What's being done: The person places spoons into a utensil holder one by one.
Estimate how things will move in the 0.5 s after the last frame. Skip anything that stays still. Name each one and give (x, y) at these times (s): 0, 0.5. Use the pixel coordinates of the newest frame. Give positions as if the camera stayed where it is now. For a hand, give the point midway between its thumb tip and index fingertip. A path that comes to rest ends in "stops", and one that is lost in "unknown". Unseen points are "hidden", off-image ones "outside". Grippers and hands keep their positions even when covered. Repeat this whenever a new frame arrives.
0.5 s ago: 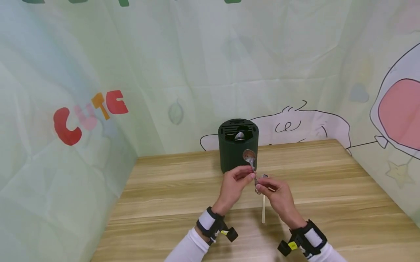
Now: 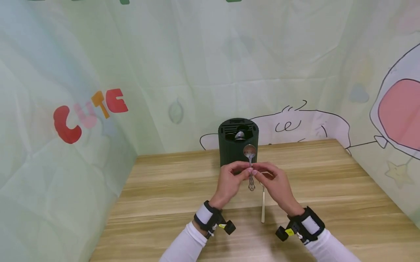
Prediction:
silver spoon with ornate handle: (251, 167) (251, 149)
left hand: (243, 167) (242, 150)
right hand: (245, 169) (243, 146)

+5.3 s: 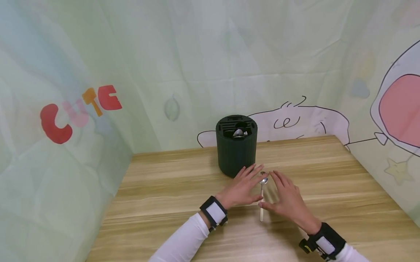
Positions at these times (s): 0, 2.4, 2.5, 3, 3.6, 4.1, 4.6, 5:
spoon with cream handle: (262, 196) (253, 196) (253, 194) (254, 182) (251, 173) (246, 176) (244, 173) (238, 150)
right hand: (256, 187) (264, 201) (263, 200) (255, 193) (247, 188) (243, 182) (235, 165) (231, 146)

